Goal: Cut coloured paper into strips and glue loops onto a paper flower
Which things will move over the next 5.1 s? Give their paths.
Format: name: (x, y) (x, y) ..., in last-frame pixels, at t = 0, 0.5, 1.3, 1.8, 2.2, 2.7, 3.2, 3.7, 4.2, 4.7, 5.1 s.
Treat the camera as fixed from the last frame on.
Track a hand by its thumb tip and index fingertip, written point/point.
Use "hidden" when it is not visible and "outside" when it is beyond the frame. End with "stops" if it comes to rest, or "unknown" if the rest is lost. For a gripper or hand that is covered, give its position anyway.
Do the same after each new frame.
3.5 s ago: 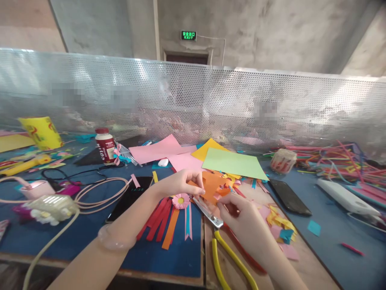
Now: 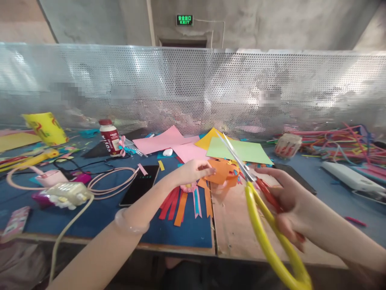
red and yellow handled scissors: (252, 180) (220, 141) (241, 152) (237, 165) (233, 168) (236, 180) (246, 188) (239, 186) (239, 193) (238, 192) (241, 196)
orange paper strip: (180, 209) (180, 209) (180, 209) (182, 209) (183, 206) (195, 166) (208, 141) (220, 141) (231, 150) (231, 151) (233, 154)
left hand: (217, 171)/(216, 176) (211, 158)/(208, 169) (190, 206)/(186, 189) (186, 215)/(185, 200) (189, 200)/(185, 197) (199, 161)/(196, 153) (209, 140)/(206, 136) (216, 140)/(212, 142) (224, 147)/(220, 144) (229, 150)/(222, 144) (230, 151)/(225, 146)
right hand: (261, 218)/(256, 173) (216, 163)/(231, 143) (223, 163)/(226, 155) (222, 173)/(225, 161) (220, 174)/(221, 160) (222, 193)/(218, 188) (231, 198)/(233, 195) (232, 205)/(232, 198) (233, 210)/(231, 203) (233, 212)/(226, 197) (235, 213)/(228, 200)

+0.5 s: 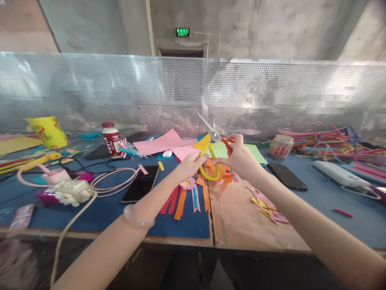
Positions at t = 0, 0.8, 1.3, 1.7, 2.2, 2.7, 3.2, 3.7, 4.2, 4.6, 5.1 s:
red and yellow handled scissors: (216, 140) (235, 150) (231, 161) (227, 164) (231, 174) (239, 181) (233, 179) (234, 185) stops
orange paper strip: (180, 204) (180, 204) (181, 204) (182, 201) (193, 163) (205, 140) (215, 138) (224, 145) (225, 145) (226, 148) (227, 147)
left hand: (208, 156)/(205, 166) (188, 200)/(185, 185) (185, 210)/(183, 196) (187, 196)/(184, 193) (197, 158)/(194, 151) (206, 139)/(203, 136) (211, 136)/(208, 139) (218, 142)/(214, 140) (222, 145)/(216, 140) (223, 145)/(218, 141) (224, 146)/(219, 141)
right hand: (213, 159)/(226, 142) (219, 160)/(222, 153) (218, 169)/(220, 158) (216, 170)/(217, 158) (218, 186)/(215, 182) (226, 190)/(228, 189) (227, 196)/(227, 191) (228, 201)/(226, 195) (228, 203)/(221, 191) stops

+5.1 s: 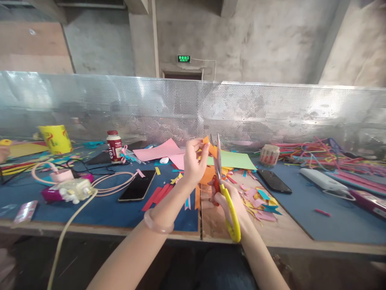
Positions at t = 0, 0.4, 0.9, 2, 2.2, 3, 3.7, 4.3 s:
red and yellow handled scissors: (220, 183) (220, 183) (219, 183) (221, 182) (222, 183) (225, 181) (214, 204) (189, 152)
orange paper strip: (211, 147) (211, 147) (209, 145) (211, 147) (194, 138) (201, 142) (178, 139) (195, 156)
left hand: (208, 146)/(205, 142) (209, 146)/(206, 142) (208, 145)/(203, 142) (208, 145)/(205, 144) (193, 135)/(190, 137) (202, 142)/(198, 138) (179, 140)/(176, 142) (198, 159)/(194, 162)
right hand: (215, 197)/(210, 188) (217, 196)/(215, 195) (215, 196)/(218, 197) (215, 195)/(217, 193) (215, 195)/(219, 193) (217, 191)/(216, 190) (216, 212)/(224, 211) (220, 152)/(210, 154)

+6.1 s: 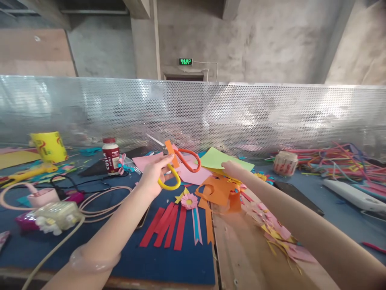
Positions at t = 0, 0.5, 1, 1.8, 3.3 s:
red and yellow handled scissors: (169, 153) (166, 153) (163, 154) (122, 136) (127, 140)
orange paper strip: (172, 154) (169, 153) (161, 150) (125, 135) (131, 139)
light green paper sheet: (223, 160) (219, 156) (229, 85) (174, 144) hidden
yellow paper sheet: (217, 171) (216, 161) (237, 116) (164, 147) (161, 110)
pink paper sheet: (145, 162) (145, 162) (145, 162) (145, 162) (153, 132)
left hand: (175, 157)/(172, 157) (172, 156)/(170, 156) (164, 152)/(161, 153) (132, 138)/(129, 141) (135, 140)/(134, 141)
right hand: (223, 172)/(224, 169) (222, 166)/(223, 163) (260, 119)/(256, 118) (180, 153)/(178, 147) (181, 132)/(182, 129)

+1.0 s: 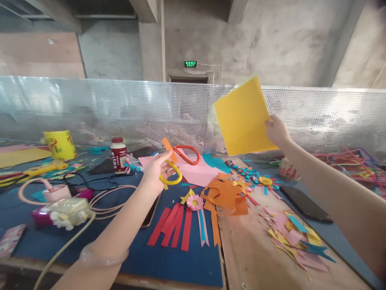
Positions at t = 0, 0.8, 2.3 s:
red and yellow handled scissors: (171, 154) (134, 135) (138, 139)
orange paper strip: (169, 150) (137, 135) (142, 139)
light green paper sheet: (236, 87) (181, 144) hidden
yellow paper sheet: (244, 118) (171, 148) (171, 111)
pink paper sheet: (149, 161) (149, 161) (163, 133)
left hand: (172, 152)/(169, 153) (143, 138)/(140, 140) (146, 140)/(144, 141)
right hand: (267, 121)/(263, 121) (185, 153)/(183, 148) (187, 133)/(188, 129)

